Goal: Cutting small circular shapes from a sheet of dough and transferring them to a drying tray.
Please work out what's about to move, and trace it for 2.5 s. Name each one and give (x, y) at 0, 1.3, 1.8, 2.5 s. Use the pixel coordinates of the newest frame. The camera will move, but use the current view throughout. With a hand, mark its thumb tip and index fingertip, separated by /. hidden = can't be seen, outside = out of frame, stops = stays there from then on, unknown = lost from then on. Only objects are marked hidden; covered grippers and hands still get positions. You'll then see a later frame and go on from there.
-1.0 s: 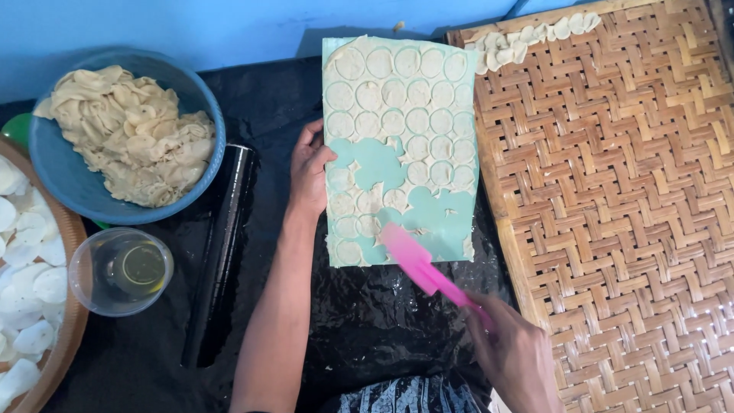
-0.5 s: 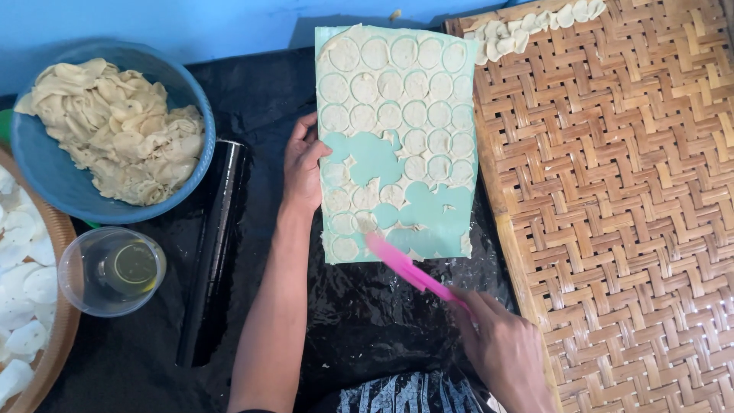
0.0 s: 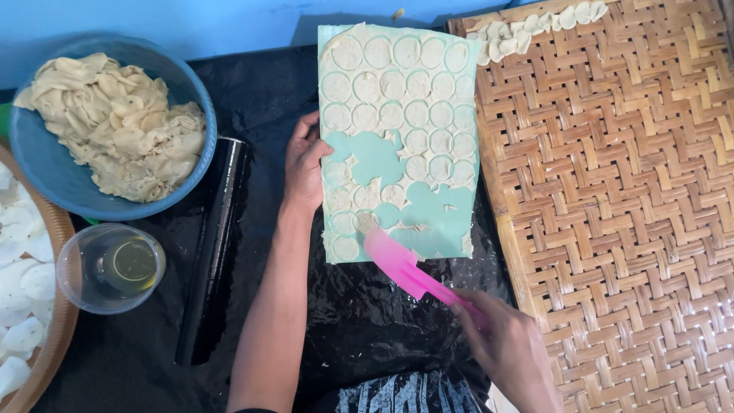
pink plastic spatula: (415, 275) (548, 123) (563, 82) (583, 82)
small dough circle: (345, 248) (533, 77) (557, 30) (554, 42)
right hand: (459, 307)/(460, 292) (558, 177)/(551, 173) (564, 125)/(557, 125) (588, 131)/(595, 125)

